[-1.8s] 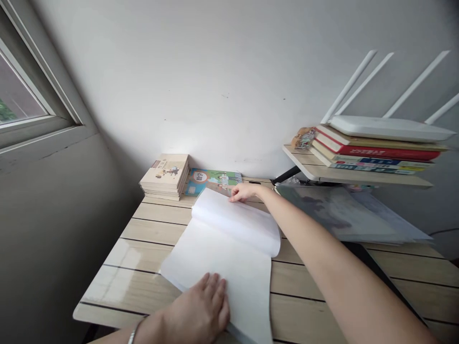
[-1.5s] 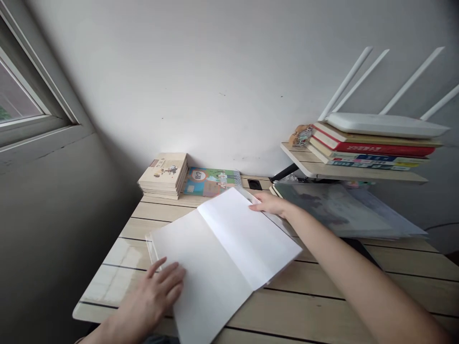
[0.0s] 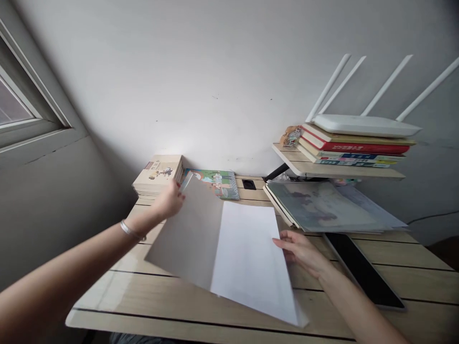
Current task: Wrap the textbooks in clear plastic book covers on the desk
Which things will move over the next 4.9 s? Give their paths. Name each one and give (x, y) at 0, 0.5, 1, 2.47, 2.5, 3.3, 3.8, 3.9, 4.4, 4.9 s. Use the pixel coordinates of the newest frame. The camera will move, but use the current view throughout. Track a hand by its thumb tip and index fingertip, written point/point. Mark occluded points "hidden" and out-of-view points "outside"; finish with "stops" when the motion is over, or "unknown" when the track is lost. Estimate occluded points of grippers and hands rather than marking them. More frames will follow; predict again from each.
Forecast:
pink textbook in clear plastic cover: (224, 245) (214, 223) (212, 231) (222, 221) stops
left hand: (183, 197)/(182, 191) (217, 173)/(225, 165) (221, 227)/(224, 211) (212, 223)/(217, 207) (211, 223)/(216, 207) (186, 284)/(199, 257) (188, 280)/(198, 257) (189, 278)/(198, 258) (189, 276)/(197, 259) (190, 272)/(200, 262)
right hand: (269, 241)/(276, 240) (230, 266)/(228, 270) unknown

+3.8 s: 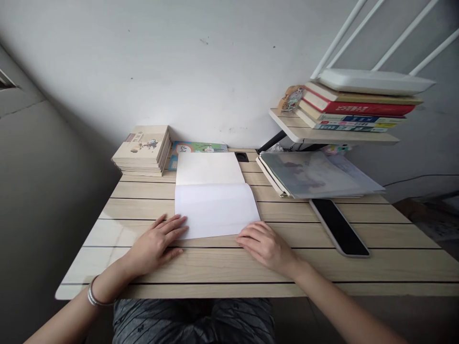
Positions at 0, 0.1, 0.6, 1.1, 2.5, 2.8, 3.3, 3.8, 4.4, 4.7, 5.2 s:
left hand: (179, 249)/(189, 228) (180, 248)/(189, 229) (181, 246)/(188, 230) (181, 242)/(191, 233) (177, 235)/(176, 241) (177, 235)/(175, 241) (177, 234)/(175, 243) (178, 233)/(175, 242) (176, 240)/(189, 233) (185, 243)/(197, 237) (214, 267)/(205, 231)
right hand: (244, 243)/(236, 244) (243, 242)/(237, 245) (266, 257)/(268, 268) (269, 251)/(261, 240) (250, 226)/(251, 233) stops

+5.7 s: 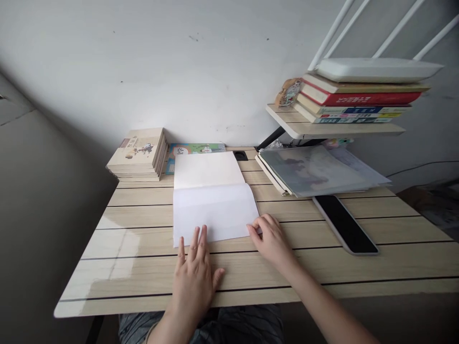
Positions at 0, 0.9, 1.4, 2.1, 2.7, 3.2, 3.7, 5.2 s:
left hand: (217, 263)/(210, 236) (226, 268)/(215, 234) (223, 265)/(216, 234) (223, 267)/(215, 234) (202, 273)/(191, 239) (196, 273)/(187, 241) (194, 271)/(187, 241) (172, 246)/(186, 235)
right hand: (250, 225)/(255, 234) (220, 229)/(225, 210) (262, 221)/(264, 208) (229, 229)/(230, 210) (266, 226)/(264, 210) (218, 230)/(213, 207) (265, 221)/(264, 207) (267, 234)/(250, 227)

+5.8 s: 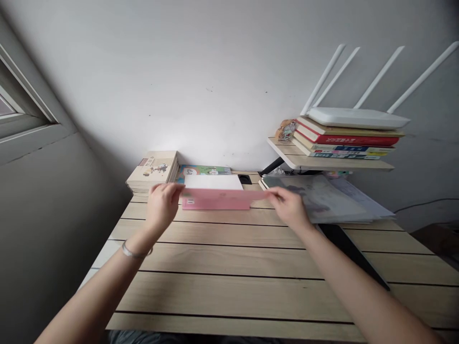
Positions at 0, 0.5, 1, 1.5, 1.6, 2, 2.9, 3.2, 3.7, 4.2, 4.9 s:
pink textbook in clear plastic cover: (216, 195) (216, 191) (216, 191) (221, 168) (218, 164) (218, 209) (215, 239) stops
left hand: (179, 188)/(183, 189) (212, 214)/(215, 200) (209, 209)/(214, 199) (196, 181)/(198, 177) (194, 174)/(195, 174) (194, 200)/(193, 206) (186, 236)/(183, 238) (190, 236)/(185, 237) (195, 231)/(190, 238) (196, 234)/(192, 237) (186, 227)/(182, 223)
right hand: (265, 193)/(263, 196) (234, 180)/(237, 173) (235, 186)/(241, 181) (249, 156)/(248, 155) (245, 164)/(260, 153) (239, 196)/(239, 201) (240, 229)/(245, 235) (240, 228)/(241, 234) (239, 231)/(239, 237) (239, 229)/(237, 231) (232, 205)/(233, 212)

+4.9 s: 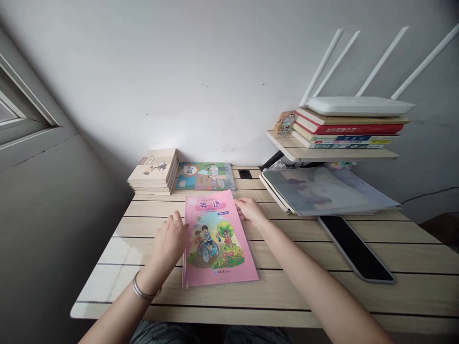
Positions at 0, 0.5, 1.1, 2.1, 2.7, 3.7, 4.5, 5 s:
pink textbook in clear plastic cover: (217, 236) (216, 238) (216, 238) (216, 237) (218, 236) (224, 247) (218, 232) (224, 234)
left hand: (187, 224)/(182, 219) (212, 219)/(207, 202) (218, 236)/(217, 219) (203, 263)/(202, 238) (196, 217)/(193, 221) (203, 213)/(205, 215) (206, 207)/(200, 210) (200, 213)/(197, 222)
right hand: (232, 200)/(233, 207) (233, 199)/(233, 192) (227, 216)/(222, 205) (246, 261)/(239, 239) (238, 228)/(239, 217) (199, 200)/(199, 192) (232, 200)/(236, 204) (229, 191)/(231, 190)

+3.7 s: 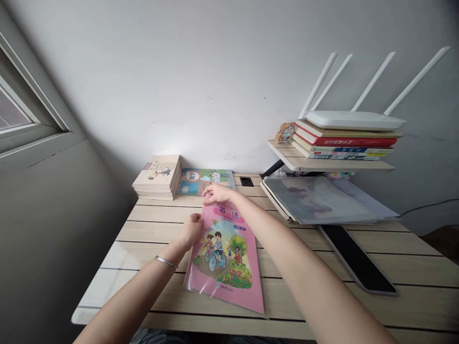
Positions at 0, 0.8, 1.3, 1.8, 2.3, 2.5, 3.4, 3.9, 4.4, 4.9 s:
pink textbook in clear plastic cover: (226, 254) (220, 239) (227, 241) (221, 218) (222, 214) (220, 215) (220, 217) (220, 246) (227, 227) (226, 225)
left hand: (206, 219)/(207, 221) (208, 213)/(202, 216) (203, 219)/(200, 228) (202, 218)/(197, 219) (207, 255)/(213, 247) (205, 252)/(211, 247) (201, 221)/(197, 224) (196, 225)/(197, 224) (205, 201)/(208, 201) (205, 257)/(209, 252)
right hand: (202, 206)/(202, 198) (234, 207)/(238, 210) (231, 198)/(233, 196) (222, 198)/(218, 200) (217, 254)/(211, 248) (230, 250)/(227, 248) (255, 248)/(252, 249) (266, 248)/(263, 251) (254, 252)/(250, 252) (247, 253)/(242, 250)

